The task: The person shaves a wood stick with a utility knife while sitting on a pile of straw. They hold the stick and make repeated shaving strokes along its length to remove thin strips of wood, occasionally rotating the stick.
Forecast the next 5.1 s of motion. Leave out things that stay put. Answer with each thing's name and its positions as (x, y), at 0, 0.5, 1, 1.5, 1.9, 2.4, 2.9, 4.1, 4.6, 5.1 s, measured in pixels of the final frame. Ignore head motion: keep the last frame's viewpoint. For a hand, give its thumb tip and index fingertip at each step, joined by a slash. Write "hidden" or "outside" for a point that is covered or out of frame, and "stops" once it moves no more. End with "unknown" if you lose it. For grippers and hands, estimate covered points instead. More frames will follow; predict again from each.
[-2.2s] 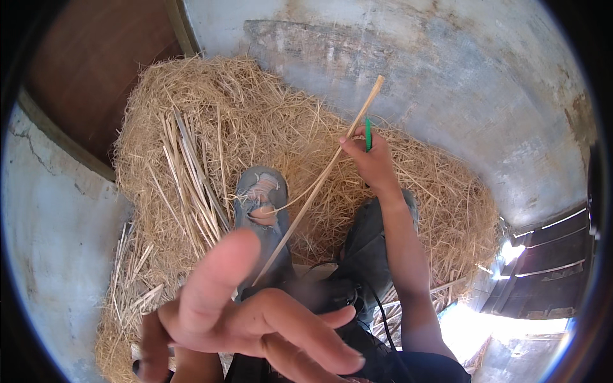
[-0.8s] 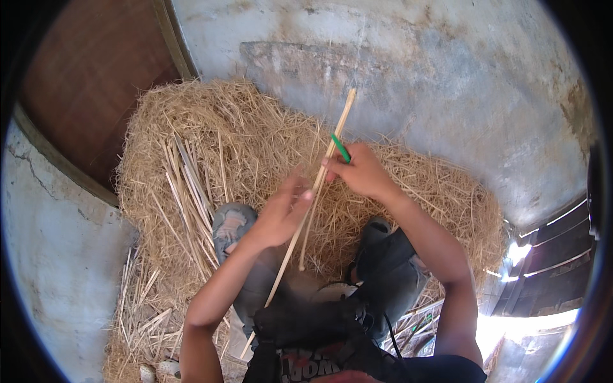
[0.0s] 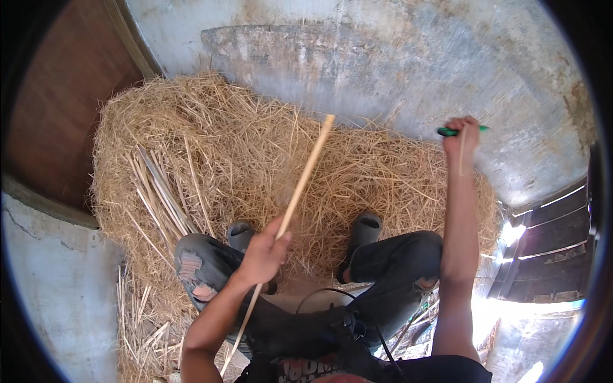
long pale wood stick: (281, 235) (282, 232) (275, 236) (274, 245) (276, 249) (276, 253) (287, 252) (271, 255) (271, 255) (262, 263)
green utility knife: (460, 130) (368, 144) (351, 148) (390, 151) (348, 171) (389, 153) (360, 158) (386, 139) (328, 181) (323, 157)
left hand: (295, 236)/(299, 217) (288, 234)/(290, 213) (288, 241)/(291, 220) (274, 256)/(282, 236) (280, 257)/(287, 238) (272, 267)/(284, 250) (290, 252)/(301, 234) (268, 238)/(291, 238) (278, 231)/(297, 230) (267, 226)/(290, 223)
right hand: (461, 115)/(456, 121) (352, 143)/(364, 161) (361, 140)/(373, 150) (380, 147)/(388, 162) (344, 168)/(358, 173) (376, 148)/(378, 160) (340, 164)/(340, 166) (373, 136)/(381, 156) (314, 190)/(338, 192) (304, 167)/(335, 156)

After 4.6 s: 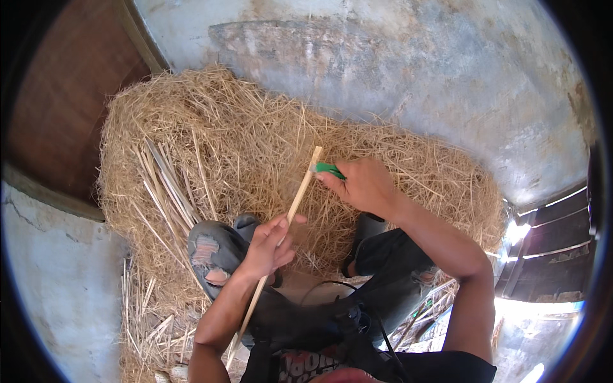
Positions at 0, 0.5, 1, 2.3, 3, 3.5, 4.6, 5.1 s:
long pale wood stick: (277, 244) (268, 251) (249, 258) (269, 266) (265, 261) (249, 275) (278, 225) (278, 224)
green utility knife: (333, 171) (328, 147) (348, 111) (366, 123) (312, 171) (385, 102) (341, 125) (351, 122)
left hand: (283, 220)/(302, 220) (273, 214)/(296, 212) (249, 227)/(273, 216) (274, 242)/(295, 230) (272, 241)/(287, 231) (253, 259)/(273, 246) (290, 190)/(315, 199) (289, 210)/(296, 186)
right hand: (319, 180)/(343, 182) (310, 156)/(340, 146) (325, 98)/(336, 131) (347, 116)/(364, 139) (307, 171)/(330, 168) (361, 99)/(368, 114) (314, 134)/(318, 150) (333, 124)/(344, 145)

